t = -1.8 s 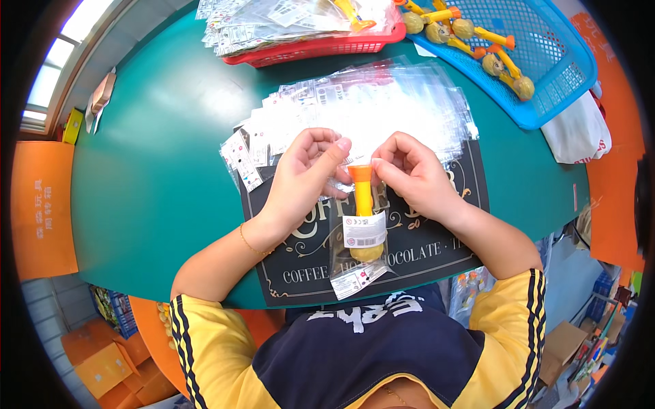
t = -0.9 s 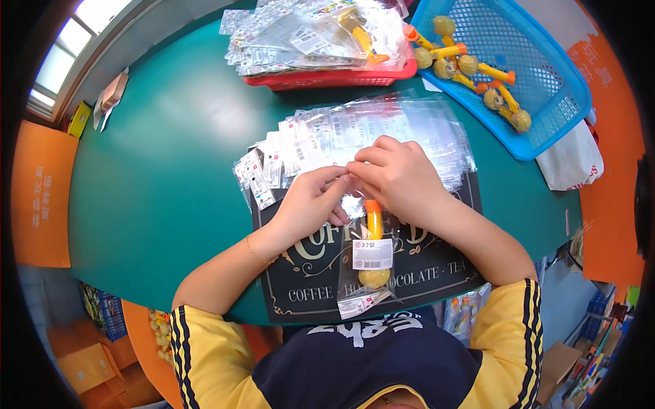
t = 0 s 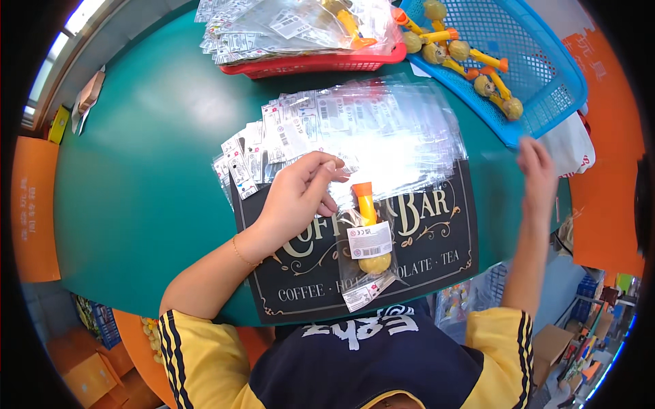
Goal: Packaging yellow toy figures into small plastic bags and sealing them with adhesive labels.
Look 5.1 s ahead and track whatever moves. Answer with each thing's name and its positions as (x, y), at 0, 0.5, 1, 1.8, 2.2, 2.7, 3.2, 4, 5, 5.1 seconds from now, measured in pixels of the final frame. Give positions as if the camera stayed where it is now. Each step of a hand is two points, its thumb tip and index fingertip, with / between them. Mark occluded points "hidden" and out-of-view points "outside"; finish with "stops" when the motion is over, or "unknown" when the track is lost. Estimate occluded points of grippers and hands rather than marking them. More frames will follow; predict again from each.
left hand: (332, 165)/(341, 168) (330, 159)/(340, 160) (332, 160)/(342, 161) (348, 184)/(346, 185) (342, 182)/(340, 188) (348, 184)/(353, 183) (345, 185)/(351, 179) (340, 185)/(347, 176) (334, 186)/(339, 190) (335, 185)/(338, 190)
right hand: (522, 147)/(518, 148) (432, 289)/(434, 285) (483, 305)/(479, 301) (392, 180)/(384, 179) (392, 180)/(386, 180) (390, 184)/(384, 184) (391, 185)/(385, 183) (391, 184)/(382, 180) (406, 190)/(394, 194) (406, 192)/(393, 197)

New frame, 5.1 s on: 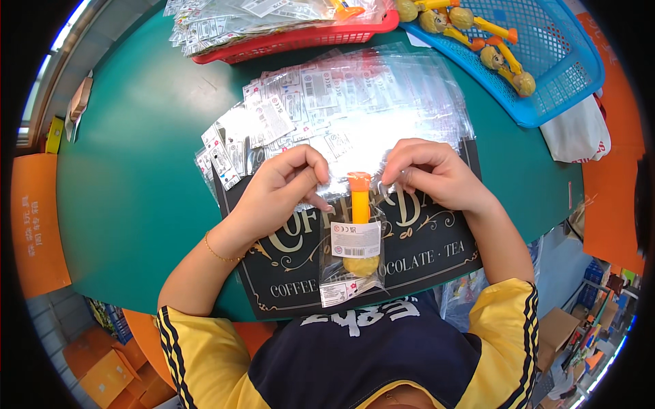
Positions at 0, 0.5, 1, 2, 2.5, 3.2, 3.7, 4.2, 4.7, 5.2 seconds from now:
yellow toy figure in clear plastic bag: (356, 237) (355, 236) (352, 234) (362, 227) (359, 226) (371, 241) (380, 233) (380, 237) (493, 256) hidden
left hand: (321, 173)/(325, 178) (321, 170)/(320, 176) (318, 167)/(318, 174) (312, 173)/(310, 179) (312, 168)/(306, 181) (328, 176)/(325, 180) (321, 163)/(328, 155) (352, 194)/(352, 203) (307, 151)/(302, 124) (309, 154)/(306, 144)
right hand: (402, 176)/(387, 183) (403, 181)/(381, 188) (402, 183)/(384, 190) (400, 171)/(395, 171) (411, 139)/(384, 160) (380, 182)/(371, 148) (379, 194)/(385, 154) (379, 200)/(388, 158) (477, 245)/(478, 216) (482, 271)/(484, 263)

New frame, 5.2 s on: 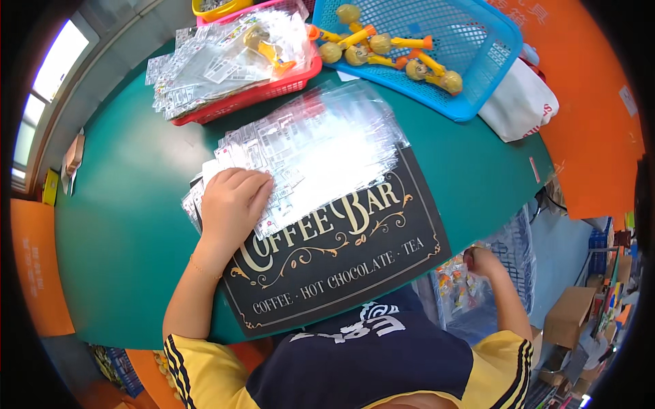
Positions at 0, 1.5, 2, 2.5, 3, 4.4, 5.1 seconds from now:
yellow toy figure with orange base: (435, 69) (420, 133) (313, 146) (312, 154) (316, 148) (307, 164) (310, 158)
clear plastic bag with barcode label: hidden (314, 255) (318, 261) (308, 256) (301, 255) (289, 269) (311, 266)
left hand: (269, 189)/(265, 182) (300, 214)/(292, 190) (297, 211)/(287, 189) (293, 202)/(287, 195) (291, 204)/(282, 195) (304, 230)/(292, 213) (281, 197)/(269, 168)
right hand: (468, 270)/(468, 262) (420, 112)/(408, 114) (307, 127)/(313, 129) (310, 147)/(308, 143) (316, 124)/(313, 141) (308, 144)/(297, 151) (311, 145)/(302, 143)

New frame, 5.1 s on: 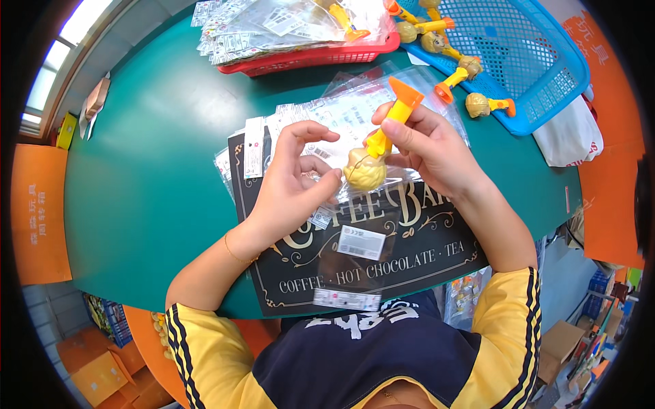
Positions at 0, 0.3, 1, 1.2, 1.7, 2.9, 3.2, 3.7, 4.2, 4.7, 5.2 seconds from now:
yellow toy figure with orange base: (383, 138) (384, 128) (379, 125) (380, 125) (383, 148) (366, 174) (362, 175) (368, 177) (377, 203) (372, 191) (357, 195)
clear plastic bag with barcode label: (357, 254) (382, 249) (391, 240) (390, 235) (361, 253) (326, 264) (310, 255) (316, 248) (324, 264) (327, 255) (339, 260)
left hand: (339, 173)/(330, 138) (345, 187)/(345, 167) (357, 203)/(359, 174) (356, 197)/(348, 179) (359, 193)/(349, 185) (343, 215)/(343, 204) (342, 192)/(339, 184) (337, 185)/(333, 171) (338, 164)/(346, 167) (329, 172)/(345, 154) (330, 163)/(345, 143)
right hand: (388, 124)/(374, 119) (389, 111)/(374, 109) (389, 105)/(374, 106) (387, 108)/(375, 108) (381, 132)/(369, 131) (358, 160)/(356, 167) (363, 148)/(355, 163) (357, 201)/(360, 171) (370, 223)/(369, 199) (367, 208)/(368, 187) (359, 200)/(350, 163)

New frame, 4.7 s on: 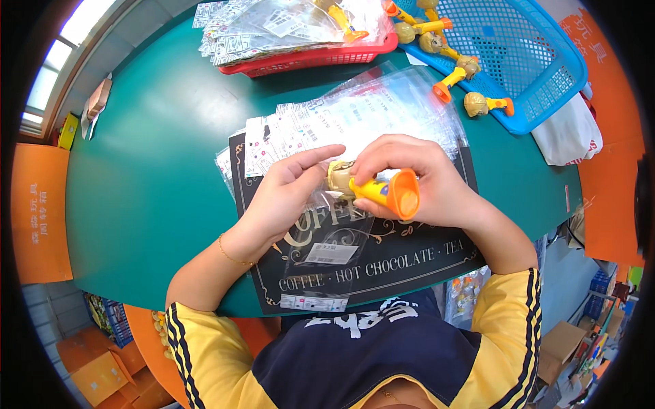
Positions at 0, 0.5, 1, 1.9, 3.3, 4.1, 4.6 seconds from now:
yellow toy figure with orange base: (370, 188) (355, 193) (344, 224) (354, 262) (336, 261) (334, 238) (345, 242)
clear plastic bag with barcode label: (326, 253) (338, 258) (337, 251) (342, 266) (326, 269) (323, 251) (333, 254)
left hand: (328, 170)/(344, 153) (329, 162)/(344, 142) (320, 154)/(329, 134) (345, 173)/(355, 152) (344, 229)/(335, 232) (355, 197)/(354, 209) (357, 197)/(358, 209)
right hand: (365, 205)/(365, 184) (357, 197)/(349, 162) (359, 180)/(350, 171) (388, 224)/(361, 217) (385, 235)/(373, 228) (387, 223)/(371, 201) (389, 226)/(373, 201)

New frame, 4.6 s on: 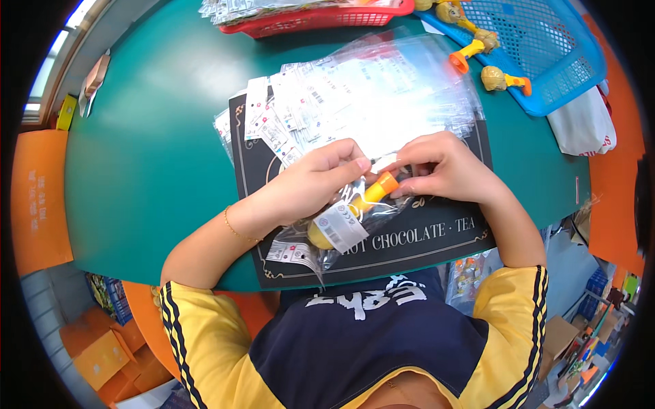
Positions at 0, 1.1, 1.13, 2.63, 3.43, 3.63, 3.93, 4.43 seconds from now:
yellow toy figure with orange base: (351, 212) (380, 203) (382, 205) (376, 231) (391, 203) stops
clear plastic bag with barcode label: (338, 225) (375, 218) (377, 220) (374, 244) (386, 221) stops
left hand: (366, 163)/(366, 177) (350, 149)/(354, 154) (353, 152)/(355, 153) (361, 165)/(368, 159) (345, 136)/(353, 139) (341, 134)/(350, 137) stops
right hand: (398, 197)/(383, 169) (412, 153)/(415, 147) (411, 154)/(415, 147) (382, 164)/(378, 150) (535, 157)/(531, 154) (508, 261)/(506, 259) (446, 262)/(446, 255) (471, 262)/(473, 260)

